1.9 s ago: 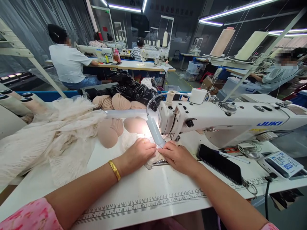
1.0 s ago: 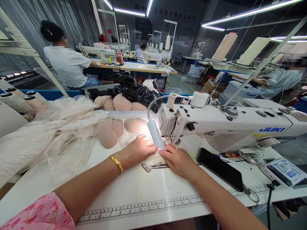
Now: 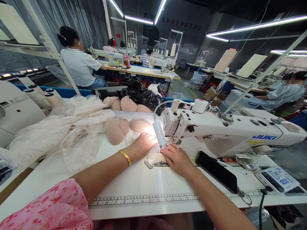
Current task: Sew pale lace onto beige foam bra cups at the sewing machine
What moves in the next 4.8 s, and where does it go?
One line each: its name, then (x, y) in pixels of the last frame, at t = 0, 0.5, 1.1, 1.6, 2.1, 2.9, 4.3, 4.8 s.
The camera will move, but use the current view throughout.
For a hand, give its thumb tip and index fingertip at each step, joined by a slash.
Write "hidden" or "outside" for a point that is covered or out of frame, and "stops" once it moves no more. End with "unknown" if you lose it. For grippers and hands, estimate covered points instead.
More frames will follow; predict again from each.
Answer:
lace-covered beige bra cup: (150, 144) (144, 170) (150, 193) (151, 194) (151, 191) (159, 165) (159, 162) (159, 159)
left hand: (154, 142)/(155, 147) (149, 201)/(155, 193) (139, 179)/(143, 170) (142, 177)/(147, 175) (147, 171)/(152, 172) (143, 167)/(154, 173) (149, 160)/(155, 166) (143, 157)/(150, 161)
right hand: (167, 154)/(161, 154) (152, 179)/(158, 162) (160, 199)/(168, 173) (161, 196)/(168, 171) (158, 208)/(166, 169) (171, 153)/(162, 156) (169, 153)/(162, 154) (168, 155)/(163, 159)

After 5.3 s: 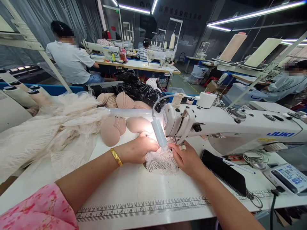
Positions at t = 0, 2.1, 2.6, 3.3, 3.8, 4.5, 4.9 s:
lace-covered beige bra cup: (158, 156) (159, 154) (159, 152) (159, 150) (159, 150) (159, 150) (156, 146)
right hand: (174, 149)/(168, 148) (167, 154)/(163, 149) (167, 153)/(162, 148) (173, 147)/(170, 146) (173, 148)/(170, 149) (173, 151)/(168, 147) (170, 158)/(165, 160)

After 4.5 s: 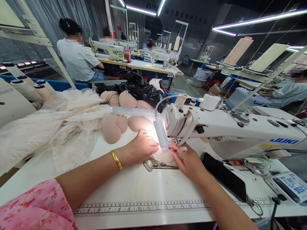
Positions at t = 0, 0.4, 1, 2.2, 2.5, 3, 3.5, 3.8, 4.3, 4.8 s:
lace-covered beige bra cup: (160, 150) (157, 145) (154, 139) (152, 134) stops
pale lace piece: hidden hidden hidden (64, 154) (81, 187) (100, 210) outside (118, 193) (131, 189) (130, 188)
beige foam bra cup: (111, 131) (111, 131) (111, 131) (111, 131) (111, 131) (111, 131) (111, 131) (111, 131) (109, 145) (114, 151)
left hand: (147, 150)/(151, 153) (155, 155)/(151, 158) (155, 153)/(151, 158) (86, 184)/(93, 170) (92, 220)/(102, 207) (78, 199)/(77, 204) (78, 204)/(106, 176) (116, 166)/(117, 165) (109, 135)/(114, 130) (121, 156)/(120, 146)
right hand: (174, 152)/(169, 148) (170, 159)/(165, 160) (168, 157)/(163, 157) unknown

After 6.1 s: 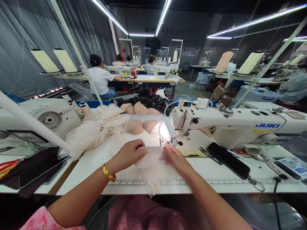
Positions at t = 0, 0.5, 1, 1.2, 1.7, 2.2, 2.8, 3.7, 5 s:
pale lace piece: (152, 169) (161, 153) (166, 151) (167, 149) (168, 149) (168, 147) (167, 142) (165, 148) (165, 172)
beige foam bra cup: (148, 157) (159, 149) (165, 148) (166, 147) (168, 147) (168, 144) (166, 140) (164, 147) (162, 182)
left hand: (146, 150)/(142, 152) (156, 145)/(153, 145) (158, 149)/(160, 154) (163, 148)/(161, 152) (167, 149)/(166, 151) (168, 147)/(168, 150) (169, 143)/(167, 147) (163, 150)/(167, 147) (161, 162)/(167, 161)
right hand: (164, 146)/(162, 153) (171, 147)/(170, 148) (172, 148)/(168, 152) (176, 148)/(169, 149) (178, 149)/(171, 151) (177, 149)/(171, 148) (177, 146)/(171, 144) (171, 147)/(169, 142) unknown

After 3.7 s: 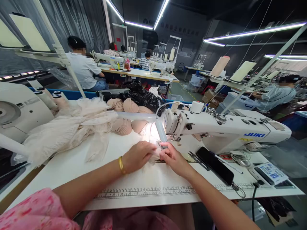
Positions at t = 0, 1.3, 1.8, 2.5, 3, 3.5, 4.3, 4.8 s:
pale lace piece: (154, 153) (152, 186) (153, 177) (156, 170) (157, 173) (159, 170) (159, 167) (161, 161)
beige foam bra cup: (153, 152) (148, 198) (151, 181) (156, 176) (156, 159) (158, 155) (158, 154) (159, 151)
left hand: (152, 155)/(157, 152) (148, 175)/(156, 170) (146, 165)/(149, 163) (155, 179)/(160, 174) (150, 163)/(150, 168) (153, 162)/(152, 166) (153, 159)/(153, 162) (151, 151)/(152, 156)

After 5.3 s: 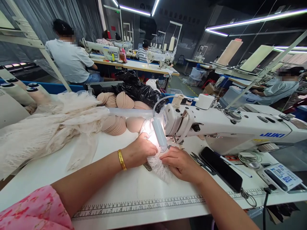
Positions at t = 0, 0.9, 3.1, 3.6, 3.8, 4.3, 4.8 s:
pale lace piece: (159, 164) (163, 156) (160, 155) (160, 153) stops
left hand: (146, 151)/(147, 157) (153, 147)/(151, 154) (148, 151)/(149, 157) (153, 149)/(152, 152) stops
right hand: (169, 160)/(162, 166) (174, 150)/(168, 149) (171, 152)/(162, 150) (172, 151)/(161, 146) (172, 150)/(165, 146) (172, 146)/(169, 149) (171, 151)/(166, 152)

